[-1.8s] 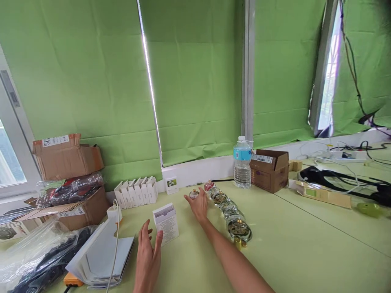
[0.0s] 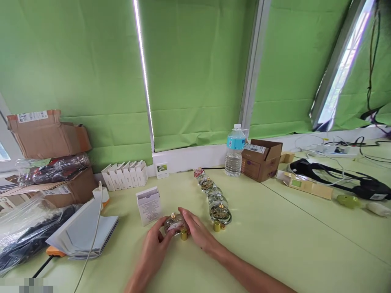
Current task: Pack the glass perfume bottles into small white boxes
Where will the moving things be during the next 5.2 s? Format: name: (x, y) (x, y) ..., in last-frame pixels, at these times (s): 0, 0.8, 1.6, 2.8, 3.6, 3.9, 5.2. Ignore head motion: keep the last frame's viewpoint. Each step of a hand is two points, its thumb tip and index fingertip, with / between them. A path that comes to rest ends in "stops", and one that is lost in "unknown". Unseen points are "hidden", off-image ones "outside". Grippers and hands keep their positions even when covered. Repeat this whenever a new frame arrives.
gold perfume cap: (184, 234) (184, 234) (184, 234) hidden hidden hidden (176, 209)
right hand: (185, 211)/(178, 207) (190, 223)/(187, 223) (173, 212)/(168, 211) (176, 222)/(168, 210) (173, 221)/(167, 209) (175, 214)/(170, 209) (174, 214)/(172, 209)

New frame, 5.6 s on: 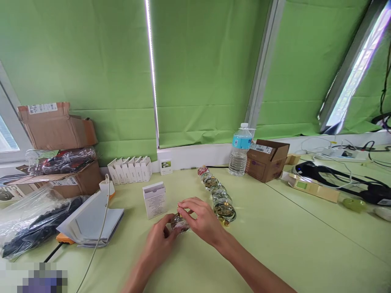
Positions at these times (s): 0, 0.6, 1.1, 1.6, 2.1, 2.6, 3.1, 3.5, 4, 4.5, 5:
round glass perfume bottle: (180, 223) (179, 223) (180, 222) (181, 222) (179, 220) (183, 201) (177, 210) (180, 213) (182, 216) (180, 216) (179, 217)
gold perfume cap: (181, 211) (181, 211) (181, 211) (180, 210) (181, 211) (202, 201) (190, 211) (186, 208) (186, 213) (185, 213) (183, 216)
small white box with red picture: (155, 200) (155, 200) (155, 200) (155, 200) (159, 203) (175, 219) (175, 223) (177, 223) (180, 220) stops
left hand: (180, 227)/(180, 221) (179, 228)/(179, 220) (179, 224)/(176, 215) (151, 204)/(146, 192) (152, 206)/(150, 198) (167, 221)/(172, 220) (168, 221)/(172, 213) (170, 224)/(172, 208) (174, 227)/(175, 210) stops
right hand: (182, 210)/(177, 209) (180, 210)/(179, 217) (181, 223)/(180, 213) (181, 224)/(184, 223) (179, 223)/(183, 220) (191, 209)/(190, 197) (188, 215)/(183, 204) (186, 220)/(180, 208) (183, 222)/(180, 210) (185, 220)/(180, 215) (184, 221)/(177, 215)

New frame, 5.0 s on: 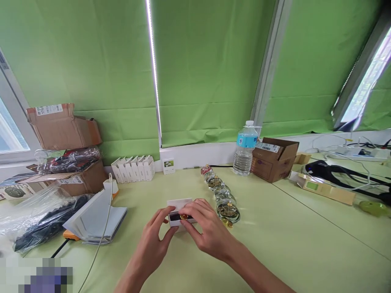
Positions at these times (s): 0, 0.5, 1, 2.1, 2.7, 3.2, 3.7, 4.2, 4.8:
left hand: (175, 227)/(176, 209) (175, 226)/(176, 209) (173, 223)/(177, 204) (170, 215)/(164, 204) (169, 212)/(171, 205) (172, 216)/(174, 207) stops
right hand: (185, 222)/(178, 216) (183, 227)/(179, 224) (190, 218)/(183, 206) (194, 210)/(187, 192) (188, 212)/(183, 207) (188, 213)/(182, 207) (190, 213)/(182, 207) (192, 208)/(183, 203) (192, 206)/(184, 202)

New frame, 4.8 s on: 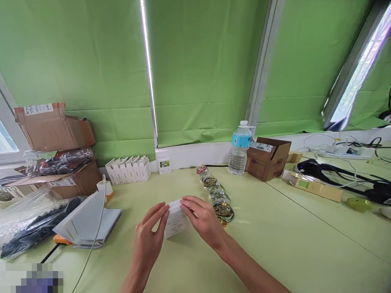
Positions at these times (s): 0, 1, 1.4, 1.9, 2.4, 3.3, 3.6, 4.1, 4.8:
small white box with red picture: (176, 219) (169, 220) (168, 220) (171, 218) (172, 200) (175, 165) stops
left hand: (167, 216)/(170, 207) (159, 217)/(159, 203) (168, 227)/(167, 216) (168, 220)/(170, 217) (162, 214)/(162, 212) (162, 212)/(163, 220) (161, 212)/(163, 221) (161, 211)/(162, 220) (156, 210)/(157, 219)
right hand: (186, 207)/(178, 203) (178, 236)/(173, 203) (176, 225)/(174, 214) (164, 237)/(187, 200) (164, 212)/(178, 191) (172, 169)/(185, 162) (168, 174)/(177, 164) (162, 177)/(169, 168) (139, 175)/(142, 170)

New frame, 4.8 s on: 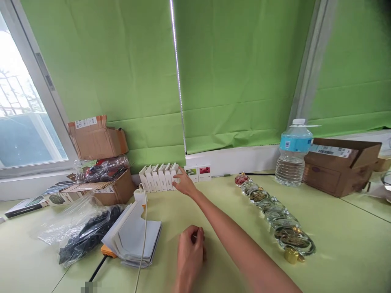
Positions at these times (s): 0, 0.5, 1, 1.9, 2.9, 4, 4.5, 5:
small white box with yellow picture: (175, 177) (180, 179) (205, 206) (215, 220) (225, 235) stops
white folded cardboard insert: hidden hidden hidden hidden (136, 221) (131, 219) (131, 219) (117, 216)
left hand: (203, 229)/(205, 240) (203, 227)/(203, 238) (203, 228)/(201, 230) (218, 245)/(212, 232) (134, 221)/(130, 216) (132, 229)/(132, 229) (128, 225)/(128, 220) (120, 230)/(121, 229)
right hand: (173, 184)/(174, 179) (182, 194)/(177, 190) (209, 239)/(201, 224) (225, 262)/(209, 251) outside outside outside outside

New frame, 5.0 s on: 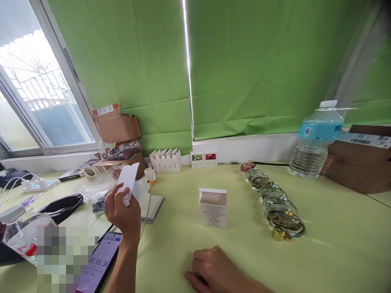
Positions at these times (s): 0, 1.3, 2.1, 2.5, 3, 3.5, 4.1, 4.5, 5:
white folded cardboard insert: (127, 182) (178, 197) (220, 213) (220, 214) (227, 210) (227, 209) (224, 205) stops
left hand: (129, 192)/(130, 192) (158, 201)/(154, 187) (218, 251)/(215, 209) (216, 227)/(217, 210) (227, 244)/(212, 209) (224, 236)/(211, 207) (225, 226)/(202, 193) stops
right hand: (192, 277)/(202, 281) (209, 227)/(199, 215) (236, 223)/(216, 209) (236, 229)/(217, 216) (245, 209)/(228, 198) (248, 210)/(229, 202) (249, 208)/(228, 203) (246, 209)/(224, 203) (243, 209)/(229, 205)

